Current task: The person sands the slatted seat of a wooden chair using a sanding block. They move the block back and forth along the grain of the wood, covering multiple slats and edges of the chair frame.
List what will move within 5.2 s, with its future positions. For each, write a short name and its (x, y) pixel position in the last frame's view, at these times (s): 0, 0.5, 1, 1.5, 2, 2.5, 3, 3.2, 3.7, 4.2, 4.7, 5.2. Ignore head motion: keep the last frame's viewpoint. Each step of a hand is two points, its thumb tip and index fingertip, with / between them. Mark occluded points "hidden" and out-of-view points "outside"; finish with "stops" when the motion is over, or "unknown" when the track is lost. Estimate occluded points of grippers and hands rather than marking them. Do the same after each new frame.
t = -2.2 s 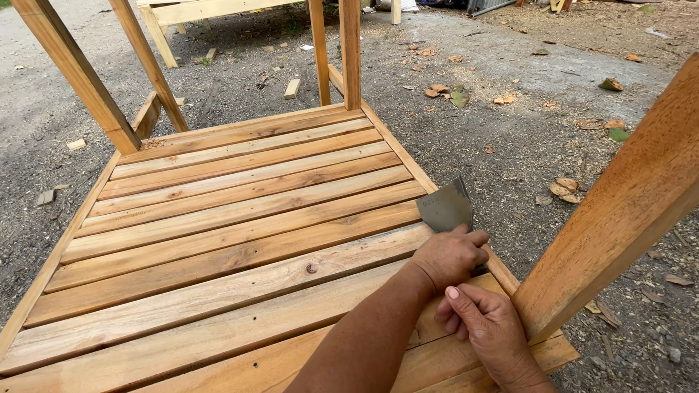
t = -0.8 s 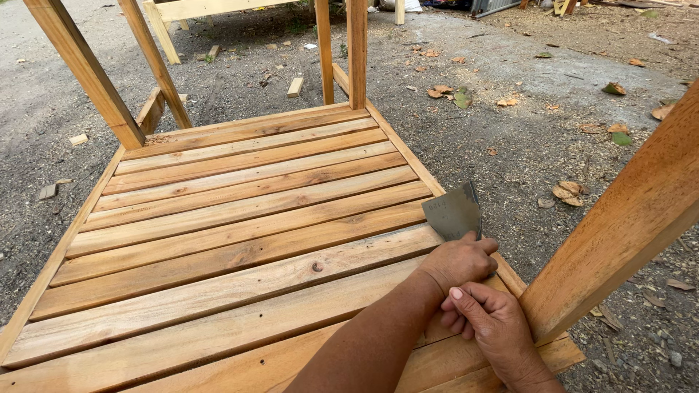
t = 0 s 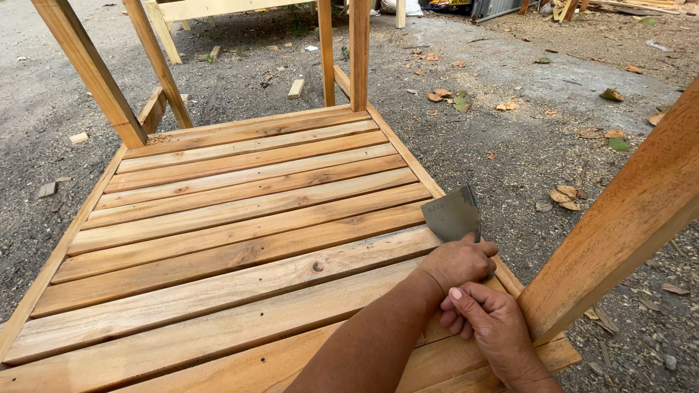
dark grey sandpaper sheet: (453, 218) (435, 220) (373, 242) (374, 259) (363, 276) (150, 328) (96, 364) (177, 346) (187, 371) (282, 344) (288, 353) (268, 364)
left hand: (481, 275)/(486, 273) (465, 281)/(472, 279) (433, 253)/(434, 246) (415, 268)/(420, 242) (400, 287)/(399, 257) (202, 301)/(194, 281) (150, 345)/(154, 314) (222, 349)/(226, 313) outside (139, 377)/(148, 355) (129, 372)/(143, 355) (127, 367)/(148, 352)
right hand: (456, 291)/(447, 307) (459, 290)/(448, 305) (460, 289)/(451, 306) (460, 286)/(450, 295) (467, 273)/(455, 286) (455, 272)/(441, 271) (347, 305)/(346, 299) (339, 312)/(345, 286) outside/(195, 360) (272, 381)/(267, 352) outside/(258, 362) outside/(236, 380)

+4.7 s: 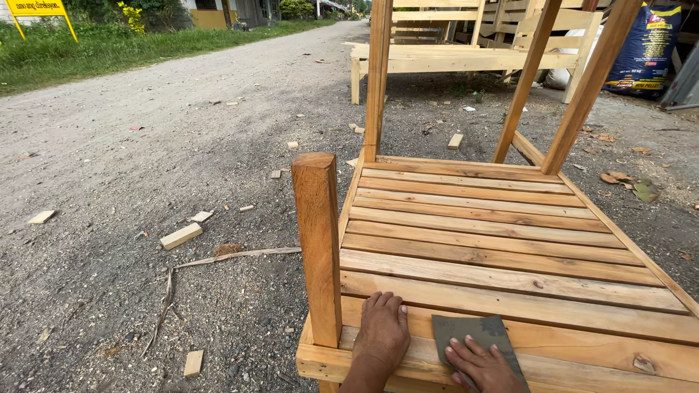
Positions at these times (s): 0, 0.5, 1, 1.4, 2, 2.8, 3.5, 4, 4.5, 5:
dark grey sandpaper sheet: (476, 349) (459, 351) (451, 354) (424, 349) (419, 352) (451, 347) (474, 342) (472, 342) (668, 385) (562, 375)
left hand: (403, 305)/(398, 300) (400, 301)/(399, 299) (396, 298)/(397, 296) (372, 295)/(379, 293) (371, 296)/(379, 297) (376, 288)/(384, 293) (381, 290)/(386, 303) (388, 290)/(390, 305) (387, 289)/(394, 303) (382, 288)/(389, 298)
right hand: (452, 373)/(445, 347) (431, 379)/(427, 352) (426, 384)/(420, 356) (400, 378)/(391, 347) (401, 385)/(392, 353) (434, 371)/(421, 345) (461, 362)/(454, 343) (448, 356)/(442, 334) (625, 378)/(633, 360) outside/(536, 372)

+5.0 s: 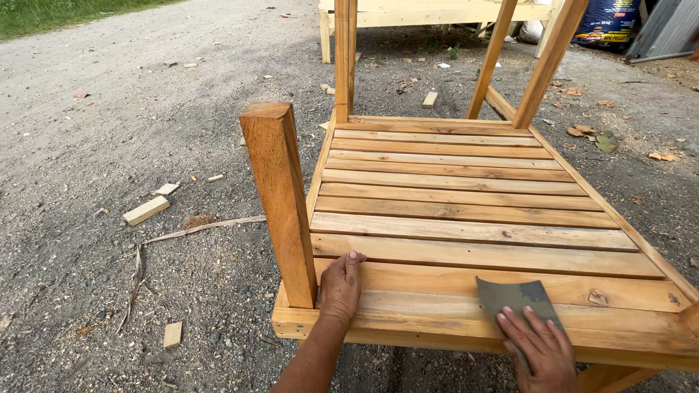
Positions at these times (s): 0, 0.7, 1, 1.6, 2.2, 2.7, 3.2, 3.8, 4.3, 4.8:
dark grey sandpaper sheet: (522, 314) (567, 319) (416, 310) (451, 314) (424, 320) (404, 324) (309, 320) (342, 310) (335, 331) (333, 327)
left hand: (353, 248)/(362, 257) (355, 249)/(364, 262) (347, 249)/(364, 257) (347, 246)/(364, 253) (364, 237)/(351, 257) (367, 250)/(365, 264) (418, 264)/(401, 259) (455, 292)/(442, 287) (476, 304)/(461, 292) (470, 309)/(459, 301)
right hand: (507, 341)/(499, 314) (547, 339)/(539, 311) (414, 341)/(393, 307) (430, 345)/(420, 309) (413, 364)/(397, 338) (396, 373)/(378, 343) (302, 376)/(285, 345) (350, 366)/(331, 331) (334, 373)/(314, 342) (334, 370)/(312, 345)

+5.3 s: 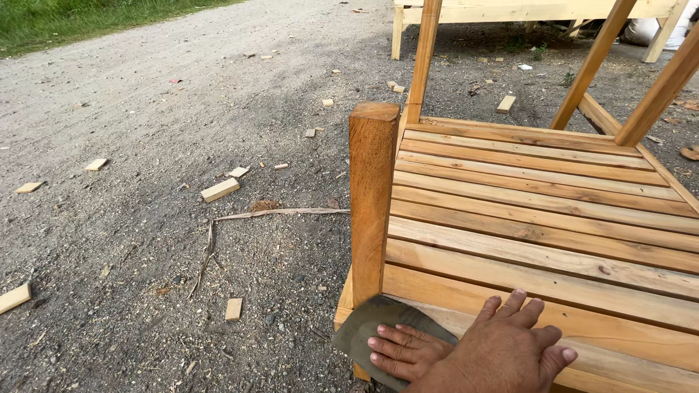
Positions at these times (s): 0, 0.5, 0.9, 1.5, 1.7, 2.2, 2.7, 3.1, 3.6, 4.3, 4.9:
dark grey sandpaper sheet: (391, 340) (370, 330) (413, 331) (531, 357) (476, 341) outside (537, 317) (654, 330) outside (695, 345) (694, 334)
left hand: (570, 351)/(552, 340) (578, 348)/(562, 335) (591, 349)/(575, 339) (500, 257)/(491, 268) (522, 268)/(511, 269) (462, 283)/(448, 274) (462, 288)/(451, 273) (461, 293)/(453, 272) (461, 293)/(454, 272) (455, 298)/(445, 269) (427, 296)/(409, 269)
right hand: (388, 384)/(366, 351) (384, 364)/(360, 337) outside/(396, 349) outside/(508, 363) (465, 374)/(453, 346) outside (541, 351)/(532, 325) (622, 341)/(624, 322) (674, 348)/(681, 328) (635, 323)/(646, 309) (641, 319)/(651, 301)

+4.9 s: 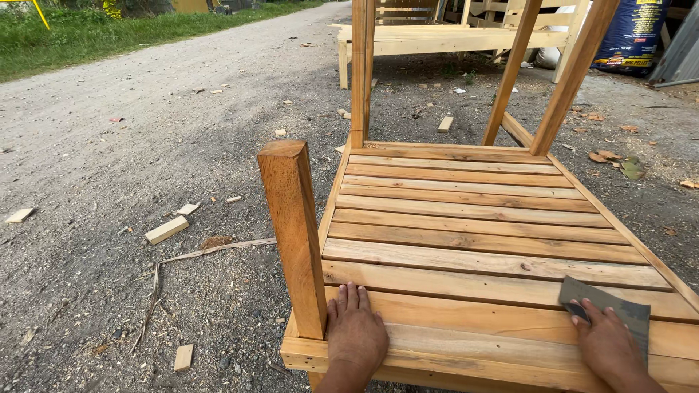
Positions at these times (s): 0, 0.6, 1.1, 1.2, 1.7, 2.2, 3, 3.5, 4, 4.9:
dark grey sandpaper sheet: (606, 314) (566, 305) (453, 301) (519, 302) (430, 301) (503, 289) (429, 276) (473, 276) (501, 276) (397, 268)
left hand: (376, 313)/(359, 288) (370, 318)/(356, 287) (369, 315)/(358, 285) (369, 315)/(359, 285) (372, 317)/(359, 284) (377, 313)/(379, 313) (378, 320)/(376, 318) stops
right hand: (565, 307)/(572, 289) (525, 303)/(522, 285) (438, 313)/(432, 296) (493, 307)/(489, 289) (416, 313)/(414, 297) (491, 306)/(485, 301) (429, 301)/(414, 297) (466, 301)/(453, 297) (508, 308)/(482, 301) (403, 295)/(389, 293)

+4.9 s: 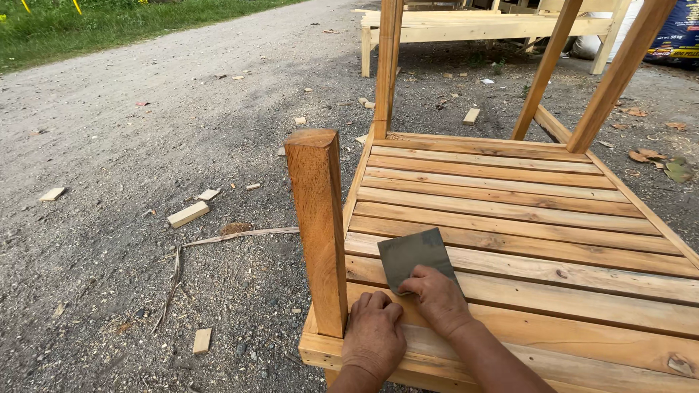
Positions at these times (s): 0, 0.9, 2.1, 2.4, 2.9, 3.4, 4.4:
dark grey sandpaper sheet: (419, 266) (413, 264) (457, 282) (393, 260) (380, 262) (378, 266) (391, 279)
left hand: (397, 322)/(398, 319) (399, 327)/(398, 324) (394, 322)/(397, 312) (397, 316)/(399, 301) (403, 314)/(400, 293) (405, 312)/(396, 284) (407, 315)/(395, 286)
right hand: (424, 295)/(410, 292) (427, 293)/(404, 288) (450, 306)/(444, 281) (382, 294)/(368, 265) (363, 294)/(356, 272) (364, 314)/(353, 288) (369, 323)/(362, 286)

